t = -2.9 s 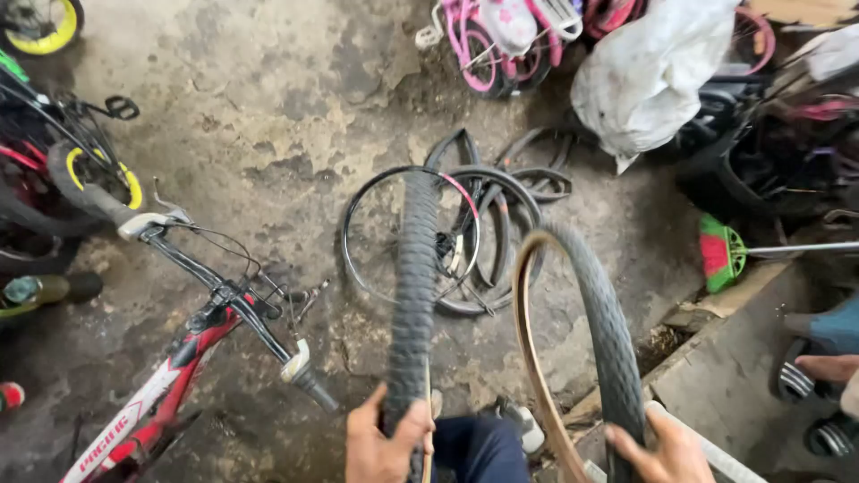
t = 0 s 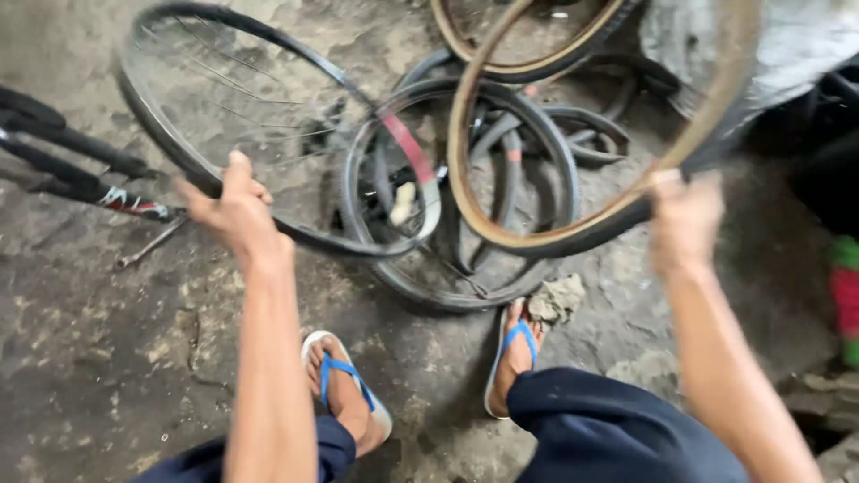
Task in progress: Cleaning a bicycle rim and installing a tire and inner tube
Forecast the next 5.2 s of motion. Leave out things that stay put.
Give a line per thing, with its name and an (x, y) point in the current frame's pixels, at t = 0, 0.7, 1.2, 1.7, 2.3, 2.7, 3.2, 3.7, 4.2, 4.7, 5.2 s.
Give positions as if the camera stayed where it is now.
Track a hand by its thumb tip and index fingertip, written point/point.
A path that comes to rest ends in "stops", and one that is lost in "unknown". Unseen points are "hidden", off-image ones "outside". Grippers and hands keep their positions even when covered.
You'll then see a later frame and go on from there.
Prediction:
black spoked bicycle wheel rim: (279, 130) (205, 342) (225, 321) (158, 318) (179, 304) (159, 306) (153, 305) (164, 301) (150, 316) (157, 321) (152, 353)
knobby tan-wall tire: (604, 94) (554, 178) stops
dirty gray rag: (556, 298) (543, 317) (368, 275) (251, 426) (116, 85) (184, 177) (213, 183) (228, 137) (284, 201) (312, 428) outside
left hand: (231, 166)/(189, 158) (146, 394)/(115, 422) (78, 365)/(167, 360) outside/(60, 357) (92, 376)/(83, 373) (71, 379)/(59, 367) (72, 379)/(64, 362) (83, 435)/(48, 422) (61, 482)/outside (75, 428)/(47, 416) outside/(50, 452)
right hand: (676, 179)/(692, 174) (546, 316)/(549, 312) (374, 258)/(355, 227) (241, 479)/(184, 445) (97, 100)/(105, 77) (173, 146)/(175, 153) (181, 175)/(205, 149) (226, 143)/(211, 117) (280, 212)/(277, 193) (306, 444)/(304, 421) outside

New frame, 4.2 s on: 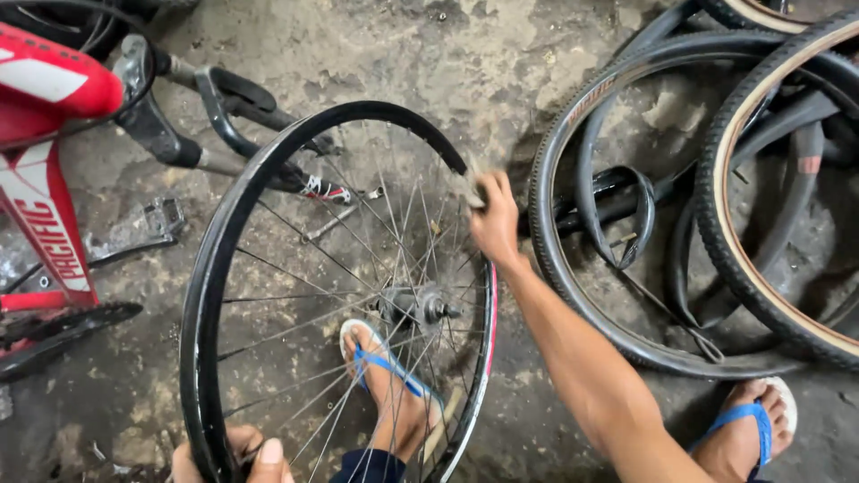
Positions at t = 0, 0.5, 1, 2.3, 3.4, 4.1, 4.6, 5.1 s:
black spoked bicycle wheel rim: (346, 306) (358, 348) (349, 450) (435, 352) outside (402, 475) outside outside
dirty gray rag: (470, 188) (454, 445) outside (560, 475) (305, 316) (398, 305) (456, 299) outside
left hand: (266, 447)/(236, 438) (295, 445)/(274, 423) outside (445, 480)/outside (267, 469)/(250, 433) (318, 416)/(304, 393) (246, 474)/(283, 396) (329, 450)/(328, 424)
right hand: (470, 204)/(473, 183) (462, 463)/(462, 437) outside (570, 465)/(558, 455) (336, 342)/(310, 319) outside (431, 307)/(457, 280) outside

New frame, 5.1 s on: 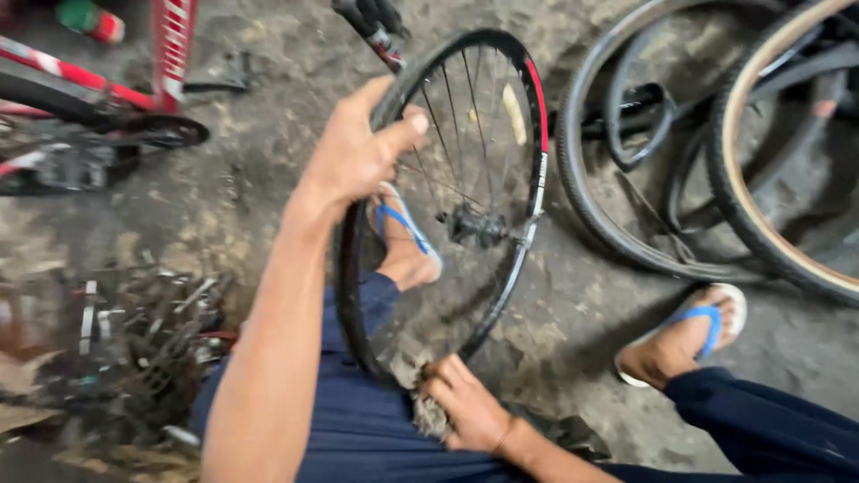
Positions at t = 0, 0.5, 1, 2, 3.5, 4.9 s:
black spoked bicycle wheel rim: (443, 215) (450, 191) (463, 206) (465, 190) (483, 187) (496, 209)
dirty gray rag: (427, 396) (471, 354) (522, 192) (512, 214) (506, 302) (418, 440)
left hand: (419, 129)/(420, 115) (440, 80)/(432, 46) (450, 75)/(450, 68) (460, 112)/(470, 78) (478, 79)/(481, 70) (523, 111)/(521, 85)
right hand: (437, 417)/(423, 380) (493, 387)/(476, 351) (510, 244)/(506, 198) (530, 238)/(504, 217) (504, 323)/(500, 301) (445, 450)/(439, 443)

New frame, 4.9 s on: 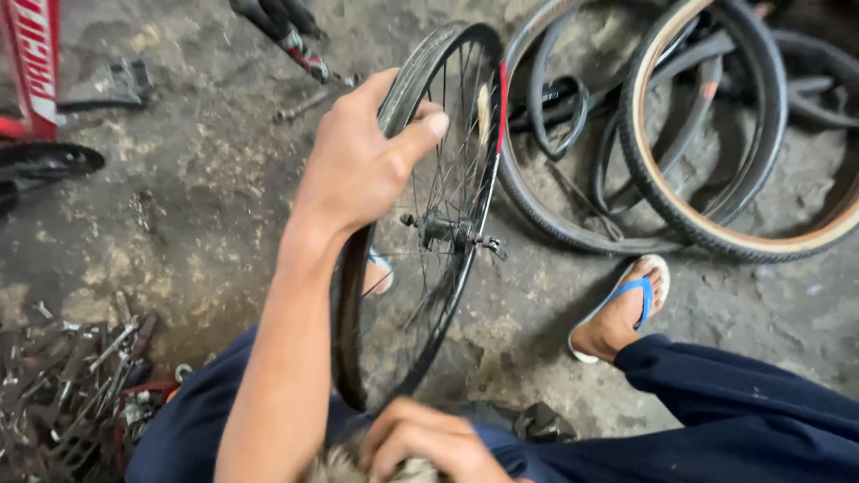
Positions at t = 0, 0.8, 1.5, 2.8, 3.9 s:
black spoked bicycle wheel rim: (423, 221) (445, 206) (484, 150) (356, 183) (370, 170)
dirty gray rag: (369, 467) (450, 296) (488, 215) (420, 150) (447, 187)
left hand: (433, 124)/(430, 98) (437, 43)/(417, 39) outside/(415, 49) (312, 72)/(311, 101) (318, 111)/(321, 126)
right hand: (397, 472)/(393, 464) (419, 276)/(433, 203) (488, 240)/(506, 200) (401, 204)/(414, 153) (462, 214)/(455, 226)

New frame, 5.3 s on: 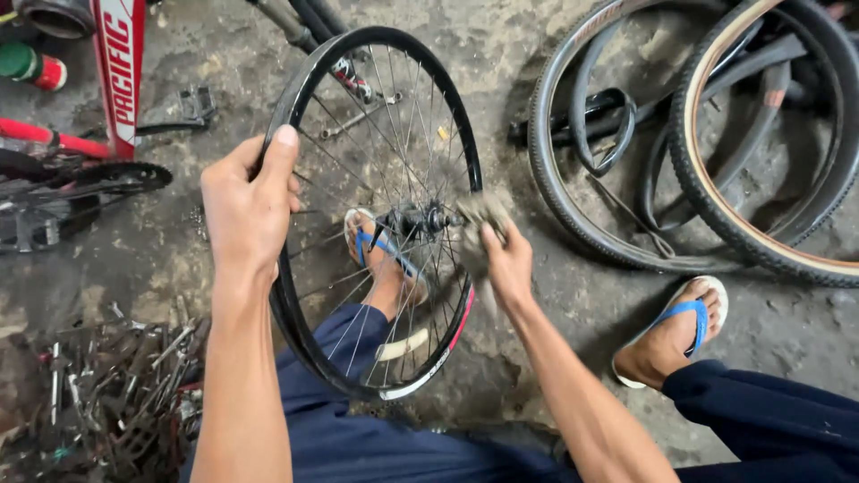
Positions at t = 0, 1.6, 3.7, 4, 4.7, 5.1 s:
black spoked bicycle wheel rim: (378, 215) (399, 162) (410, 157) (430, 163) (412, 172) (352, 135)
knobby tan-wall tire: (792, 134) outside outside outside outside (600, 28)
dirty gray rag: (483, 231) (516, 299) stops
left hand: (289, 136)/(301, 160) (313, 131)/(316, 137) (399, 64)/(405, 59) (398, 90)/(407, 93) (409, 89)/(398, 69) (335, 68)/(329, 65)
right hand: (481, 234)/(481, 220) (695, 186)/(725, 176) outside outside unknown

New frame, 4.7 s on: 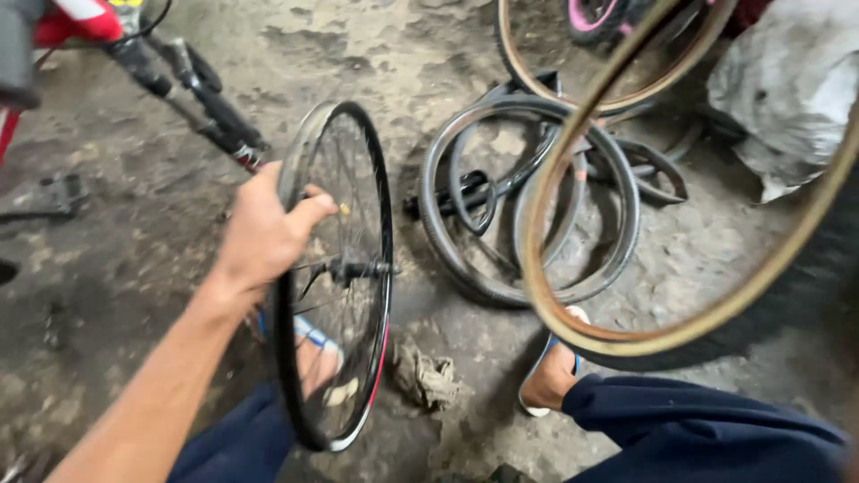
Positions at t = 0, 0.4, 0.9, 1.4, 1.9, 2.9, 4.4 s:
black spoked bicycle wheel rim: (333, 275) (287, 255) (261, 278) (296, 271) (335, 254) (351, 289) (294, 320)
knobby tan-wall tire: (630, 209) (500, 182) (402, 231) (404, 236) (402, 239) (433, 251) (283, 325)
left hand: (326, 206)/(314, 190) (272, 202)/(264, 199) (257, 218)/(249, 216) (303, 201)/(291, 204) (329, 192)/(322, 189) (355, 161)/(356, 142) (225, 336)/(204, 264)

